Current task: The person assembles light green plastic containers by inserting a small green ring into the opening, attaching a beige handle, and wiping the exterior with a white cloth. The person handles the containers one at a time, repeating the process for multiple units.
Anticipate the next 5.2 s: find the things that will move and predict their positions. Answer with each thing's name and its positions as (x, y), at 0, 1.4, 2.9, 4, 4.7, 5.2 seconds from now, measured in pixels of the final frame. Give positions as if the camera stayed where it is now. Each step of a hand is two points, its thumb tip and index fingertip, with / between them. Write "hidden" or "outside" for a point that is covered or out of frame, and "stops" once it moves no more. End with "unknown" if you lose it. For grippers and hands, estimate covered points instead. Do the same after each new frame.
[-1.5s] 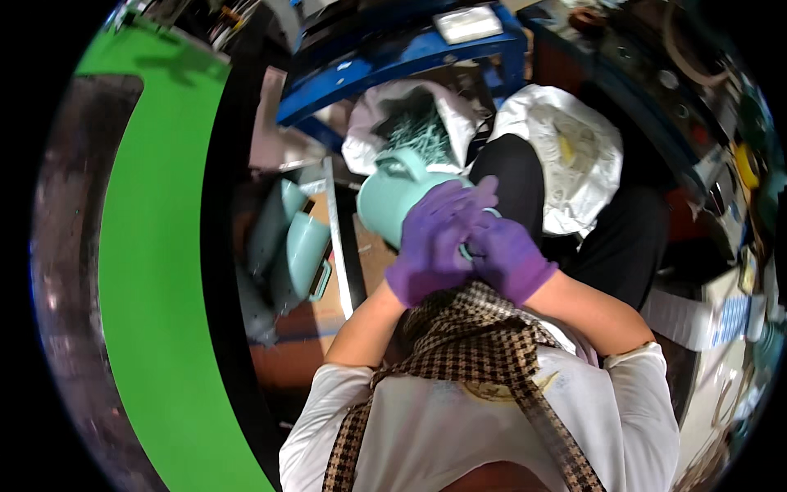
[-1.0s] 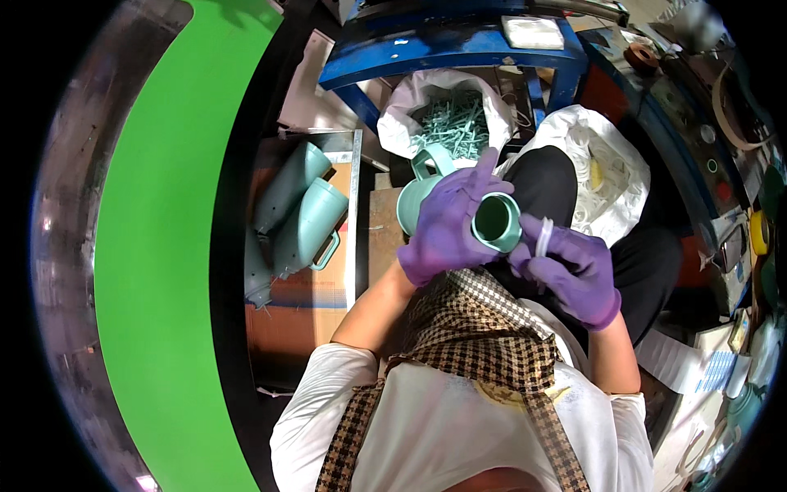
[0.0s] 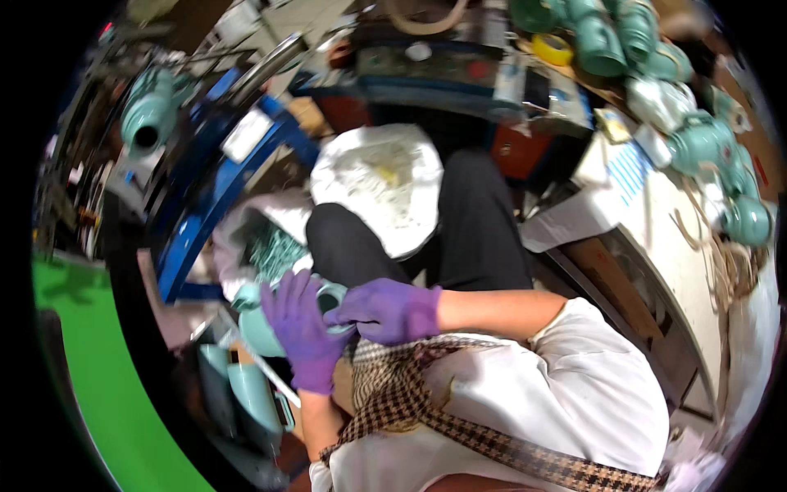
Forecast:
light green plastic container: (277, 322) (346, 263) (342, 266) (111, 162) stops
light green plastic container: (151, 111) (151, 111) (151, 111) (250, 79) outside outside
light green container with cartoon print: hidden outside outside (482, 57) (570, 190) (576, 191)
beige curved handle: (427, 27) (427, 27) (427, 27) (467, 214) (578, 264) (547, 282)
left hand: (346, 308)/(315, 283) (368, 374)/(338, 344) (215, 109)/(216, 42) (196, 185)/(173, 170) outside (490, 190)/(503, 122)
right hand: (369, 327)/(350, 316) (326, 184)/(331, 143) (367, 226)/(362, 190) (520, 137)/(506, 132) (563, 259)/(569, 263) (530, 285)/(554, 252)

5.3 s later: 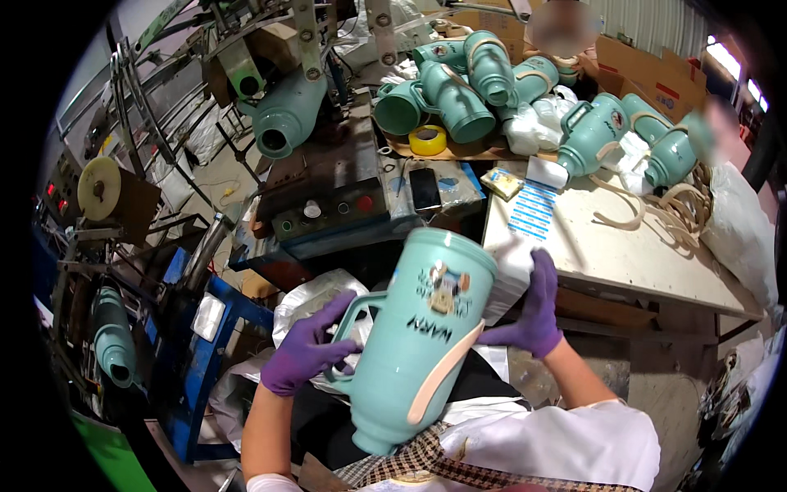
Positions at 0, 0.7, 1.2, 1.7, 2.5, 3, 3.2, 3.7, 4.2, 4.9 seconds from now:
light green container with cartoon print: (416, 338) (534, 129) hidden hidden hidden hidden hidden hidden hidden hidden
light green plastic container: outside outside outside outside outside (264, 483) (262, 479) (267, 473) (257, 470) (234, 487)
beige curved handle: (443, 371) (551, 192) hidden hidden hidden hidden hidden hidden hidden hidden
left hand: (357, 351)/(352, 296) (292, 348)/(292, 339) (291, 468)/(288, 463) outside (327, 482)/(279, 477) (349, 457)/(305, 442) (344, 453)/(303, 440) (321, 465)/(285, 459) (314, 463)/(278, 461) (317, 437)/(283, 426)
right hand: (477, 346)/(515, 267) (579, 195)/(561, 182) (414, 187)/(400, 163) (338, 470)/(291, 464) (339, 491)/(311, 489) (355, 459)/(340, 455) (358, 460)/(340, 454) (314, 329)/(307, 322) (326, 313)/(329, 300) (312, 415)/(306, 412)

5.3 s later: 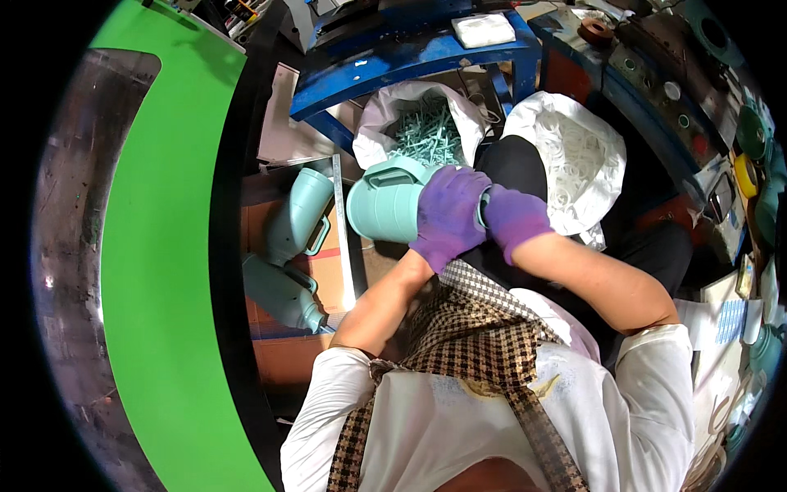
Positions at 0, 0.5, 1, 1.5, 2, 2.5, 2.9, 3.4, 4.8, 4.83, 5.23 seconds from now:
light green plastic container: hidden hidden hidden hidden outside outside outside (604, 203) (481, 73) (476, 66) (708, 31)
light green plastic container: (400, 205) (402, 117) (417, 225) (418, 218) (388, 216) (375, 204) (326, 150) outside outside stops
yellow-handled knife: hidden (596, 150) (570, 179) (570, 179) (570, 179) (570, 179) (570, 179) (570, 179) (570, 179) (570, 179) hidden
left hand: (492, 212)/(490, 182) (412, 136)/(378, 99) (432, 254)/(405, 216) (465, 242)/(445, 192) (476, 237)/(471, 194) (463, 240)/(456, 186) (293, 258)/(309, 241) (377, 70)/(352, 53) (345, 117)/(348, 105) (348, 117)/(347, 103) (672, 54)/(649, 23)
right hand: (505, 230)/(501, 206) (587, 181)/(583, 166) (564, 174)/(568, 168) (477, 260)/(462, 238) (475, 241)/(465, 237) (486, 245)/(465, 235) outside (660, 274)/(678, 249) unknown

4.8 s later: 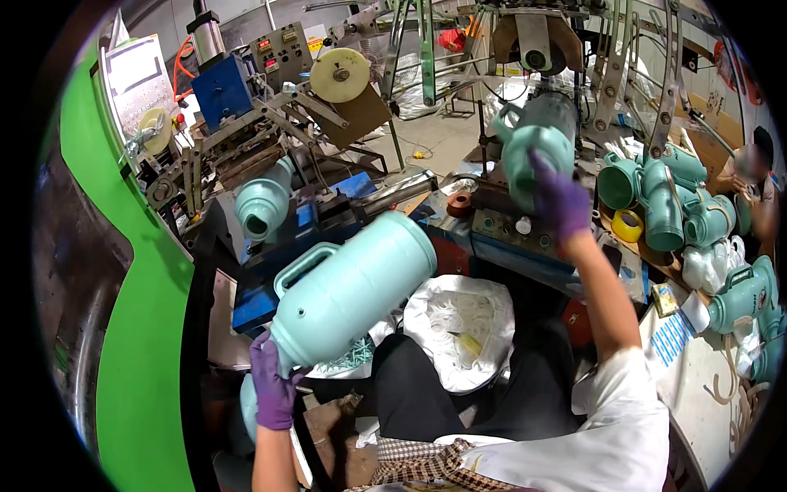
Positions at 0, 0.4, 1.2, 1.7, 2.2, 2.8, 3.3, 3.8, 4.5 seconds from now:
light green plastic container: (350, 293) (519, 157) (541, 140) stops
light green plastic container: (539, 148) (552, 406) (577, 385) (477, 376) (478, 374) (468, 373) (435, 387) (454, 376) (497, 383)
beige curved handle: (722, 387) (722, 387) (722, 387) (722, 387) (695, 345) (593, 239) (386, 280) (469, 241) (549, 383)
left hand: (273, 343)/(271, 330) (494, 205)/(474, 188) (571, 401)/(584, 364) (459, 279)/(472, 280) (476, 279)/(477, 279) (448, 292)/(458, 290) (423, 309)/(432, 297) (425, 298)/(443, 261) (497, 401)/(514, 382)
right hand: (544, 209)/(540, 176) (646, 397)/(647, 383) (606, 376)/(599, 352) (710, 379)/(706, 391) (700, 361)/(705, 370) (637, 311)/(620, 290) (444, 349)/(443, 340) (520, 286)/(497, 270) (517, 299)/(505, 297)

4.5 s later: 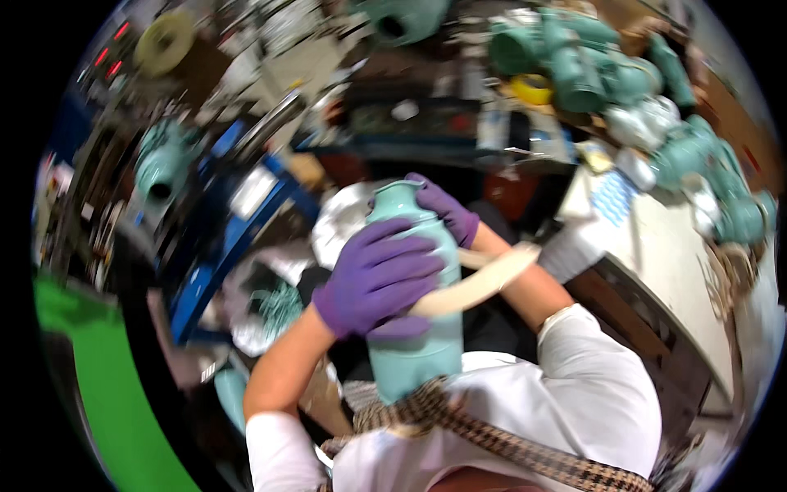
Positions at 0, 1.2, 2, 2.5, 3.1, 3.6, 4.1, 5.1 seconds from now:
light green plastic container: (414, 301) hidden hidden hidden (694, 201) stops
light green plastic container: (241, 406) (241, 406) (287, 403) (304, 363) (306, 366) (305, 360) (296, 362) (286, 321)
yellow-handled knife: hidden (395, 252) (395, 252) (395, 252) (395, 252) (379, 244) (359, 234) (347, 368)
left hand: (435, 315)/(447, 286) (280, 446)/(270, 447) (307, 405)/(269, 395) (360, 361)/(328, 335) (353, 358)/(322, 336) (331, 370)/(292, 356) (332, 356)/(295, 347) (327, 334)/(307, 322)
right hand: (427, 188)/(413, 190) (454, 216)/(436, 207) (374, 376)/(354, 366) (377, 383)/(343, 366) (374, 378)/(353, 366) (398, 250)/(400, 232) (379, 236)/(367, 224) (336, 354)/(341, 373)

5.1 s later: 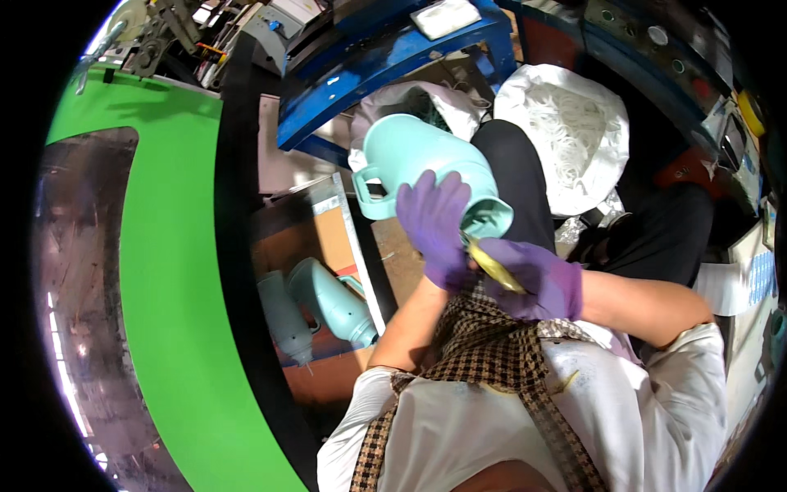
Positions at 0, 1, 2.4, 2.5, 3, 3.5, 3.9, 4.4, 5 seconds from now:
light green plastic container: (428, 172) (414, 223) (419, 200) (416, 201) (457, 174) (519, 174) (518, 171) (520, 174) (506, 179)
yellow-handled knife: (492, 264) (575, 141) (575, 141) (575, 141) (575, 141) (575, 141) (575, 141) (575, 141) hidden
left hand: (482, 211)/(465, 186) (441, 251)/(398, 220) (483, 218)/(484, 188) (484, 218)/(484, 187) (507, 235)/(494, 198) (499, 306)/(525, 302) (510, 311)/(535, 303) (516, 309)/(546, 305) (479, 312)/(484, 278)
right hand: (486, 241)/(475, 263) (533, 168)/(519, 146) (487, 240)/(477, 224) (487, 241)/(475, 223) (592, 256)/(586, 227) (744, 267)/(748, 265) (749, 255)/(751, 258) (742, 216)/(744, 207) (540, 90)/(548, 55)

